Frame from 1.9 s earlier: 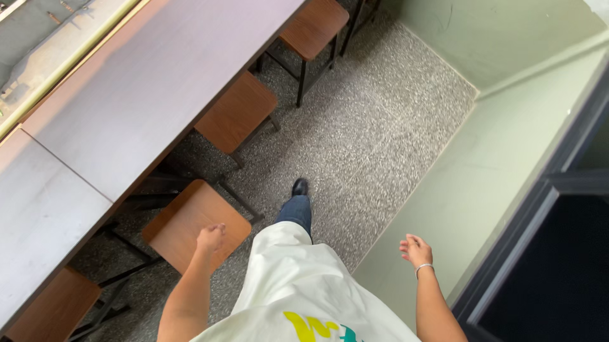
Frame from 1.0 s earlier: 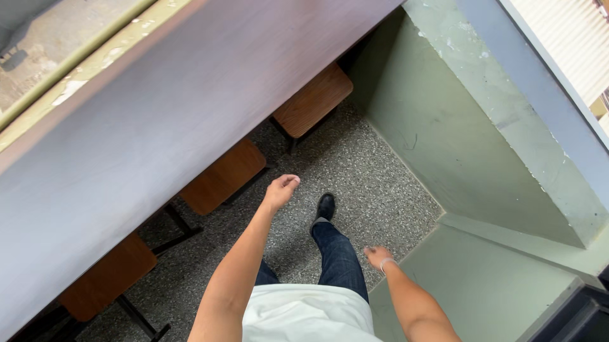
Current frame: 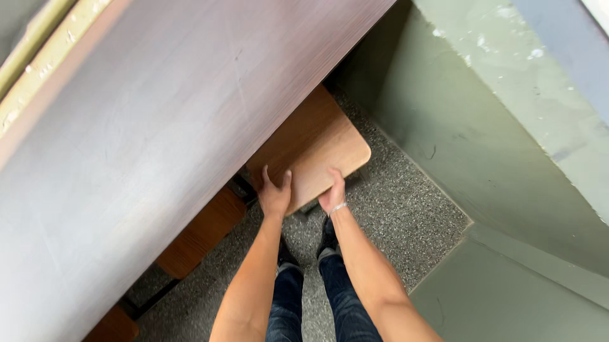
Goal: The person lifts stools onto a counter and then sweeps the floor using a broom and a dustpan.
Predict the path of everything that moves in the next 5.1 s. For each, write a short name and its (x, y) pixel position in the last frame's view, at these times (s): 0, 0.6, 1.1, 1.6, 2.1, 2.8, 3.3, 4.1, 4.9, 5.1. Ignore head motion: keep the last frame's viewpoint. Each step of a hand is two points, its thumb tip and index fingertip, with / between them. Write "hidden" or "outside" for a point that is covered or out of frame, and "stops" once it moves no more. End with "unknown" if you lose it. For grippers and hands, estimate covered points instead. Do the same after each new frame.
wooden stool with black metal legs: (312, 152) outside outside outside outside outside outside stops
wooden stool with black metal legs: (202, 234) (202, 234) (202, 234) (202, 234) (202, 234) (202, 234) (202, 234) (227, 223) outside outside
left hand: (289, 174)/(264, 167) outside/(350, 281) (282, 240)/(353, 252) (286, 98)/(314, 91) (269, 108)/(283, 101) (285, 53)/(269, 51) (242, 172)/(197, 143) (173, 241)/(133, 204) outside outside
right hand: (330, 166)/(320, 161) outside outside (341, 157)/(286, 111) (345, 78)/(297, 34) (326, 81)/(300, 38) (307, 154)/(306, 129) (219, 207)/(204, 205) outside outside

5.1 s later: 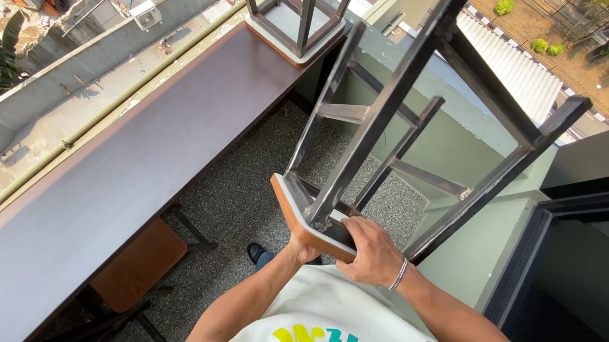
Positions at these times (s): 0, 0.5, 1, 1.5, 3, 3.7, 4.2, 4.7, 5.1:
wooden stool with black metal legs: (385, 166) (255, 141) (208, 75) (220, 71) (232, 84) stops
wooden stool with black metal legs: (140, 266) (140, 266) (140, 266) (140, 266) (140, 266) (163, 265) (155, 267) outside outside
left hand: (302, 207)/(331, 213) (205, 229)/(228, 226) (213, 152)/(228, 151) (226, 129)/(236, 133) (152, 205)/(127, 195) (99, 251)/(71, 238) (101, 252)/(73, 242) (161, 326)/(174, 308) outside
right hand: (340, 257)/(342, 225) (239, 258)/(225, 219) (226, 164)/(218, 129) (241, 127)/(230, 102) (243, 145)/(251, 133) (175, 247)/(180, 254) (183, 260)/(181, 255) outside outside

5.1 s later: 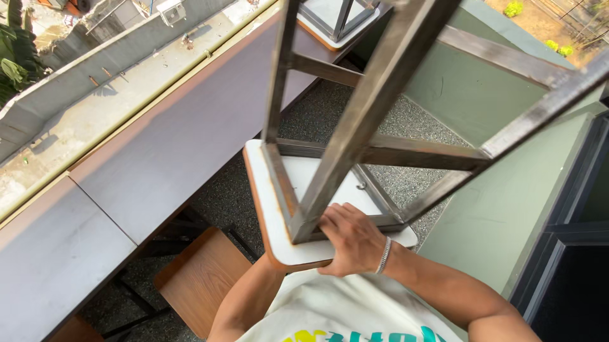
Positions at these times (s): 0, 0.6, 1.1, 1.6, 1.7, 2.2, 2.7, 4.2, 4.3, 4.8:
wooden stool with black metal legs: (357, 147) (258, 56) (268, 31) (270, 48) (269, 52) (264, 58) (268, 61) (274, 58) stops
wooden stool with black metal legs: (203, 280) (203, 280) (203, 280) (203, 280) (203, 280) (203, 280) (203, 280) (330, 237) (357, 233) (286, 202)
left hand: (289, 192)/(313, 190) (257, 115)/(272, 111) (273, 90)/(283, 88) (288, 88)/(274, 84) (288, 81)/(282, 87) (275, 87)/(271, 88) (286, 83)/(270, 76) (284, 260)/(281, 263) (294, 260)/(305, 260) (242, 282)/(264, 264)
right hand: (319, 265)/(314, 219) (284, 133)/(255, 96) (285, 82)/(263, 55) (295, 108)/(279, 91) (296, 111)/(281, 96) (288, 112)/(268, 94) (290, 106)/(278, 92) (312, 253)/(319, 235) (325, 267)/(334, 239) outside/(247, 339)

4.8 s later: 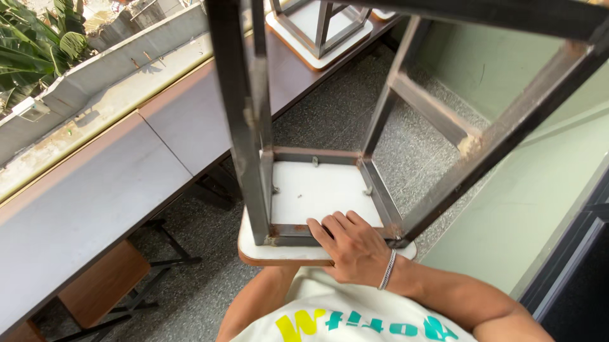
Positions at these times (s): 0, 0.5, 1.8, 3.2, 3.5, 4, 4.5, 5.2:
wooden stool with black metal legs: (333, 143) (239, 95) (229, 86) (242, 90) stops
wooden stool with black metal legs: (103, 284) (103, 284) (103, 284) (103, 284) (103, 284) (115, 291) (85, 315) outside
left hand: (285, 215)/(304, 205) (242, 169)/(251, 157) (228, 147)/(221, 147) (90, 262)/(76, 263) (55, 268)/(39, 264) (48, 270)/(27, 262) (53, 267)/(35, 258) outside
right hand: (318, 266)/(310, 221) (251, 183)/(222, 158) (255, 118)/(241, 112) (227, 244)/(236, 238) (158, 256)/(176, 251) (139, 246)/(150, 245) (154, 304)/(157, 305) outside

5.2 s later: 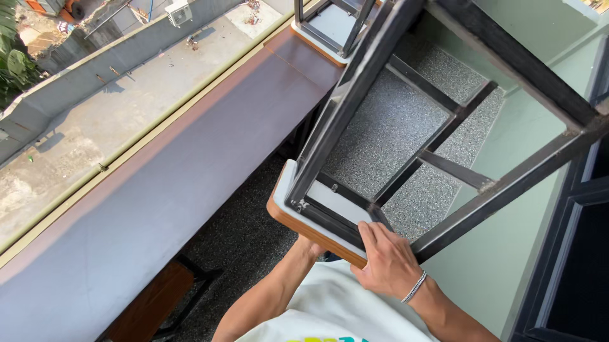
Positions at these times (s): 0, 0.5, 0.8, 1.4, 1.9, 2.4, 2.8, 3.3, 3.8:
wooden stool with black metal legs: (390, 157) (261, 89) (249, 61) (262, 64) (271, 74) (271, 79) (258, 86) (264, 85) (264, 85)
left hand: (299, 199)/(330, 195) (257, 173)/(273, 156) (259, 135)/(267, 120) (268, 118)/(278, 104) (275, 146)/(288, 141) (275, 256)/(280, 259) outside (158, 255)/(132, 248) (160, 254)/(133, 244)
right hand: (355, 263)/(359, 219) (315, 179)/(302, 145) (312, 122)/(295, 98) (302, 102)/(290, 84) (300, 102)/(293, 96) (306, 117)/(296, 97) (284, 129)/(285, 110) (221, 273)/(227, 264) (177, 260)/(185, 257)

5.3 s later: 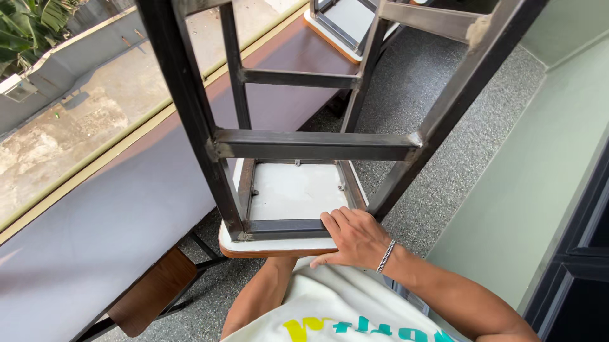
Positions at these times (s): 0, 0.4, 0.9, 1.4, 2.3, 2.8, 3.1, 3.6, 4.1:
wooden stool with black metal legs: (304, 147) (265, 93) (282, 68) (281, 75) (287, 96) stops
wooden stool with black metal legs: (152, 293) (152, 293) (152, 293) (152, 293) (152, 293) (152, 293) (152, 293) (157, 309) (193, 309)
left hand: (265, 204)/(298, 199) (264, 140)/(285, 131) (284, 86)/(297, 81) (299, 134)/(293, 143) (215, 189)/(207, 187) (138, 264)/(112, 251) (143, 262)/(114, 249) (139, 261)/(107, 249) (143, 288)/(121, 274)
right hand: (313, 268)/(328, 216) (319, 164)/(312, 126) (330, 96)/(319, 69) (327, 104)/(319, 85) (322, 120)/(323, 107) (199, 268)/(204, 261) (180, 236)/(174, 240) (165, 252)/(163, 245) (203, 301)/(201, 301)

